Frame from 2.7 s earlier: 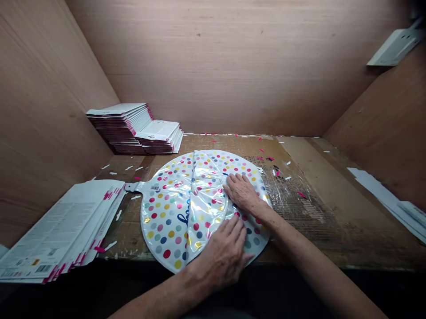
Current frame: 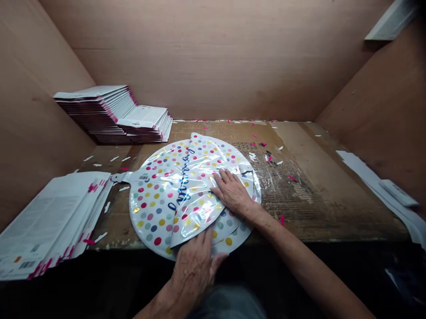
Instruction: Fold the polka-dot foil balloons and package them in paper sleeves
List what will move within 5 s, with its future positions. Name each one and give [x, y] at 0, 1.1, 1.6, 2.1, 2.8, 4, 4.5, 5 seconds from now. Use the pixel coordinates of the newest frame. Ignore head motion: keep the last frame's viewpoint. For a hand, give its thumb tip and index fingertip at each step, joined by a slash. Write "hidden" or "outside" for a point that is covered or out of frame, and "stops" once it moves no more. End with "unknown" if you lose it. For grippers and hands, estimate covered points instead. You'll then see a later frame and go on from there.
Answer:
polka-dot foil birthday balloon: [205, 191] [206, 196] [209, 165] [212, 160] [208, 169] [207, 181] [190, 193] [178, 187]
left hand: [226, 255]/[218, 231] [193, 198]/[183, 186] [182, 171]/[198, 170] [185, 171]/[178, 157] [196, 170]/[181, 160] [209, 204]/[211, 189] [165, 207]/[170, 207] [171, 202]/[170, 186]
right hand: [213, 189]/[215, 175] [241, 212]/[228, 192] [232, 174]/[229, 177] [239, 165]/[242, 171] [234, 165]/[236, 168] unknown

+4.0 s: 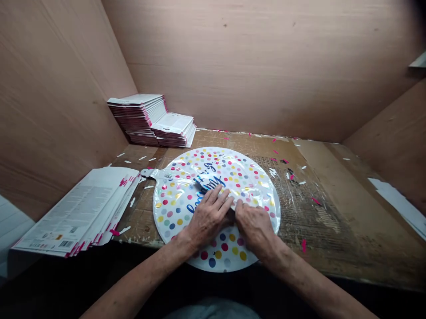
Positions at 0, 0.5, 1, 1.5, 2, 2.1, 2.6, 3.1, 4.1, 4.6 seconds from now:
polka-dot foil birthday balloon: [230, 191] [211, 200] [199, 192] [206, 194] [209, 188] [208, 188] [205, 185] [206, 209] [245, 244] [247, 249]
white and pink paper sleeve: [70, 208] [70, 208] [70, 208] [70, 208] [70, 208] [70, 208] [70, 208] [70, 208] [191, 193] [206, 188]
left hand: [230, 214]/[232, 199] [187, 209]/[190, 210] [192, 206]/[193, 190] [183, 199]/[198, 188] [195, 195]/[196, 191] [194, 189]/[192, 186] [197, 191]/[188, 178] [199, 185]/[196, 181] [176, 201]/[188, 198] [213, 201]/[207, 194]

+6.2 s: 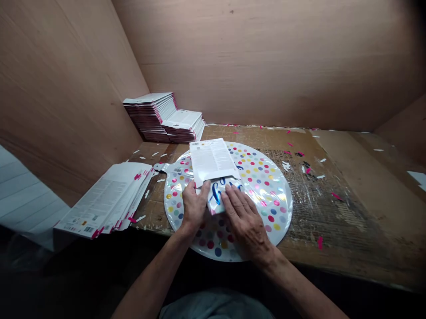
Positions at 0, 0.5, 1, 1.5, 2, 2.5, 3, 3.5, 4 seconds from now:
white and pink paper sleeve: [213, 162] [216, 171] [220, 180] [238, 211] [239, 211] [241, 212] [245, 209] [251, 204] [229, 185]
right hand: [223, 213]/[223, 190] [228, 216]/[215, 202] unknown

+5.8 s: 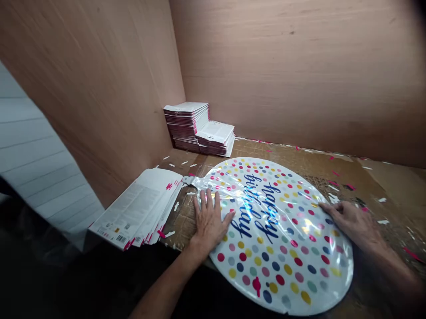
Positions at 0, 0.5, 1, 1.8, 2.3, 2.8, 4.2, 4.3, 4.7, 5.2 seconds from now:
polka-dot foil birthday balloon: [270, 222] [276, 216] [277, 215] [278, 217] [274, 219] [282, 217] [267, 223] [262, 220] [273, 215] [261, 211]
right hand: [321, 202]/[331, 214] [193, 185]/[199, 185] [206, 180]/[210, 183] [294, 186]/[297, 194] [306, 203]/[305, 202] [294, 219]/[291, 208] [273, 165]/[275, 162] [276, 168]/[277, 165] [292, 152]/[278, 155] [287, 155]/[282, 159]

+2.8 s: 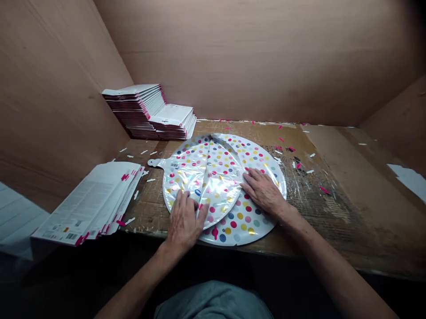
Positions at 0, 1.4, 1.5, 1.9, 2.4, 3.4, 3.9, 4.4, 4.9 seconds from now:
polka-dot foil birthday balloon: [230, 186] [222, 196] [221, 194] [224, 188] [215, 186] [234, 182] [226, 186] [241, 157] [241, 163]
left hand: [205, 207]/[198, 211] [207, 145]/[209, 149] [216, 129]/[218, 138] [214, 134]/[213, 131] [224, 144]/[220, 138] [230, 195]/[224, 205] [227, 185]/[225, 180] [215, 158]/[213, 166] [214, 159]/[211, 152]
right hand: [243, 186]/[243, 178] [227, 143]/[230, 141] [230, 145]/[232, 143] [236, 127]/[228, 133] [234, 131]/[232, 136] [221, 232]/[237, 200] [259, 227]/[246, 211] [252, 138]/[255, 144] [274, 167]/[276, 177]

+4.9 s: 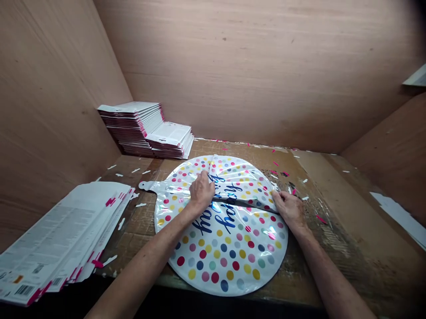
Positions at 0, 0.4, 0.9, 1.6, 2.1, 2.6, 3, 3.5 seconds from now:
polka-dot foil birthday balloon: [240, 186] [239, 185] [240, 183] [238, 210] [206, 226] [194, 209] [205, 204] [203, 213]
left hand: [212, 182]/[210, 174] [229, 183]/[221, 170] [229, 180]/[220, 169] [222, 228]/[232, 217] [185, 243]/[199, 231] [183, 220]/[170, 199] [183, 210]/[181, 198] [182, 223]/[197, 216]
right hand: [272, 191]/[274, 201] [263, 196]/[264, 184] [265, 196]/[252, 189] [235, 259]/[234, 223] [229, 243]/[214, 234] [201, 201]/[210, 208] [194, 215]/[193, 208] [224, 215]/[216, 215]

